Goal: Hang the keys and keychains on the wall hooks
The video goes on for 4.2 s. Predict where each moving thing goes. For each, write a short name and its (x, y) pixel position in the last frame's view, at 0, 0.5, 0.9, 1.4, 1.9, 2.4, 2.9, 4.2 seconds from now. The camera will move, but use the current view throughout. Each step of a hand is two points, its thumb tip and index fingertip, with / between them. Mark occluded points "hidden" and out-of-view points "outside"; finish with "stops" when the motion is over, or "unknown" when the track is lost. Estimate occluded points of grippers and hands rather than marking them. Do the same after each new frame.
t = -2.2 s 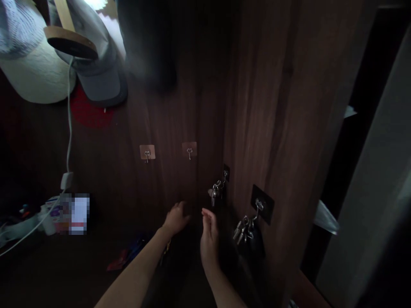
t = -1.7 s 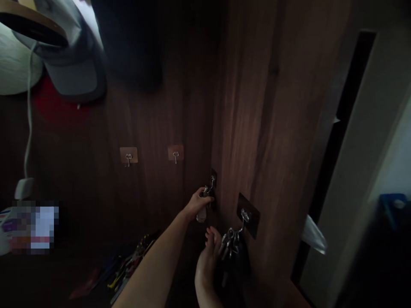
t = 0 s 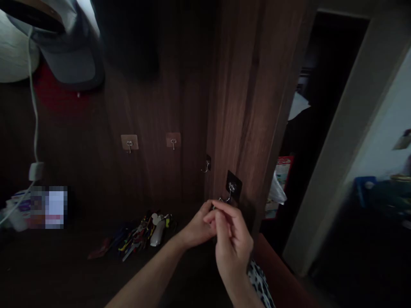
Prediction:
key bunch with gray fob: (157, 229) (157, 229) (157, 229) (157, 229) (157, 229) (148, 230) (153, 231) (158, 223)
bunch of silver keys with black car key: (220, 204) (210, 207) (200, 193) (147, 238) (128, 263) (128, 263) (141, 255) (151, 247)
blue and red keychain bundle: (110, 244) (110, 244) (110, 244) (110, 244) (111, 237) (125, 229) (115, 231) (115, 231)
left hand: (226, 227)/(221, 207) (216, 217)/(215, 205) (206, 198)/(206, 185) (148, 238)/(148, 213) (144, 229)/(144, 218) (125, 234)/(133, 219) (152, 271)/(150, 235) (136, 233)/(137, 228)
right hand: (219, 217)/(213, 205) (224, 217)/(222, 199) (230, 216)/(226, 200) (170, 222)/(166, 215) (157, 237)/(150, 230) (171, 221)/(167, 211) (168, 230)/(163, 222) (180, 220)/(175, 220)

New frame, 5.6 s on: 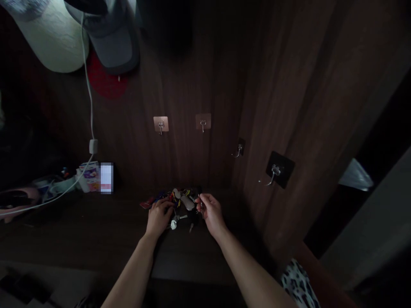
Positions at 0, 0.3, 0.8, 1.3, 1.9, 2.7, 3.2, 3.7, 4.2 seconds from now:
small key on black strap: (200, 205) (202, 200) (207, 157) (203, 141) (202, 145) stops
key bunch with gray fob: (187, 201) (187, 201) (187, 201) (187, 201) (187, 201) (187, 201) (187, 201) (184, 199) (199, 199)
left hand: (170, 207)/(173, 206) (170, 207)/(173, 206) (170, 207)/(173, 207) (170, 206)/(174, 206) (170, 207)/(173, 206) (169, 207)/(173, 205) (161, 205)/(166, 198) (169, 205)/(171, 195) (176, 208)/(175, 198)
right hand: (201, 194)/(200, 197) (203, 193)/(204, 196) (207, 152)/(210, 153) (203, 139)/(205, 139) (202, 152)/(206, 153) (204, 200)/(202, 199) (202, 204)/(197, 202) (186, 212)/(182, 209) (206, 201)/(205, 203)

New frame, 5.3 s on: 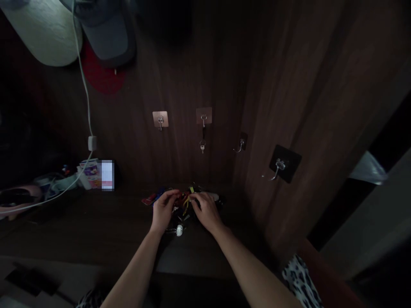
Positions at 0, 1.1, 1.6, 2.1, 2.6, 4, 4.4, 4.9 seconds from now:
keys on red cord loop: (182, 198) (188, 196) (190, 201) (192, 196) (194, 193) (203, 141) (202, 134) (202, 138)
left hand: (176, 195)/(178, 192) (180, 197)/(179, 185) (185, 199)/(194, 201) (189, 207)/(189, 191) (185, 198)/(190, 207) (178, 198)/(184, 201) stops
right hand: (192, 201)/(188, 197) (195, 193)/(196, 194) (194, 196)/(199, 193) (207, 186)/(207, 188) (211, 185)/(207, 182) (203, 138)/(208, 131) (200, 132)/(202, 126) (202, 139)/(206, 136)

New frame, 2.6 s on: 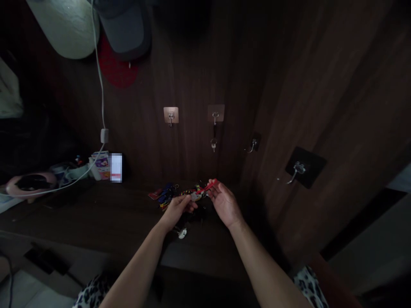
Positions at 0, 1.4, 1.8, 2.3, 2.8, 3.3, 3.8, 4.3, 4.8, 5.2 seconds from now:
keys on red cord loop: (202, 191) (215, 139) (213, 132) (213, 136) stops
blue-headed key on yellow cord loop: hidden (192, 202) (192, 202) (192, 202) (192, 202) (192, 202) (192, 202) (193, 204) (195, 195) (194, 193)
left hand: (192, 196)/(196, 205) (186, 195)/(190, 199) (185, 196)/(190, 200) (186, 197)/(191, 201) (186, 197)/(190, 201) (180, 195)/(183, 193) (178, 196)/(181, 193) (191, 202)/(193, 198) (192, 199)/(190, 198) (187, 193)/(192, 190)
right hand: (220, 184)/(215, 181) (214, 136)/(219, 129) (211, 129)/(214, 123) (213, 137)/(217, 134) (213, 164)/(217, 160) (211, 190)/(209, 183) (202, 198)/(196, 195) (199, 197)/(195, 197) (201, 190)/(201, 190) (205, 187)/(205, 185)

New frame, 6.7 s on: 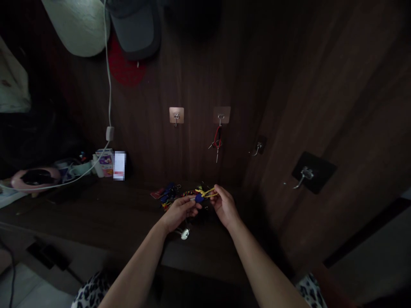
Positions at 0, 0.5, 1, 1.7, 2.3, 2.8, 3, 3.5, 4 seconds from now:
blue-headed key on yellow cord loop: (202, 195) (207, 189) (223, 168) (223, 135) (218, 132) (220, 137) stops
left hand: (197, 202)/(200, 199) (189, 193)/(191, 190) (191, 200)/(195, 199) (191, 201)/(195, 202) (191, 201)/(195, 203) (191, 202)/(196, 203) (191, 202)/(195, 203) (191, 200)/(195, 202) (178, 194)/(182, 191)
right hand: (215, 186)/(215, 190) (214, 187)/(210, 180) (226, 165)/(224, 160) (228, 129)/(224, 125) (222, 125)/(218, 125) (217, 142)/(220, 135) (218, 154)/(221, 143) (216, 181)/(211, 180) (215, 192)/(209, 191)

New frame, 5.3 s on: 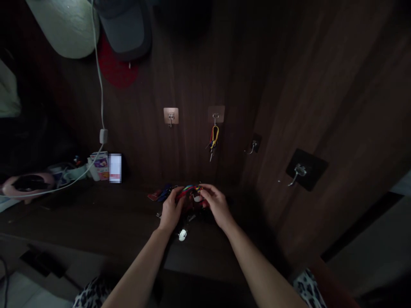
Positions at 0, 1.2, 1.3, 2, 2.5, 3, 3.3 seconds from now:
keychain with dark red beaded cord: (192, 191) (207, 194) (207, 195) (200, 194) stops
left hand: (184, 196)/(184, 189) (196, 202)/(197, 194) (191, 198)/(193, 190) (186, 195)/(185, 190) (186, 195)/(186, 191) (187, 197)/(189, 188) (185, 197)/(189, 188)
right hand: (201, 191)/(199, 187) (217, 185)/(222, 182) (216, 186)/(224, 184) (209, 187)/(213, 184) stops

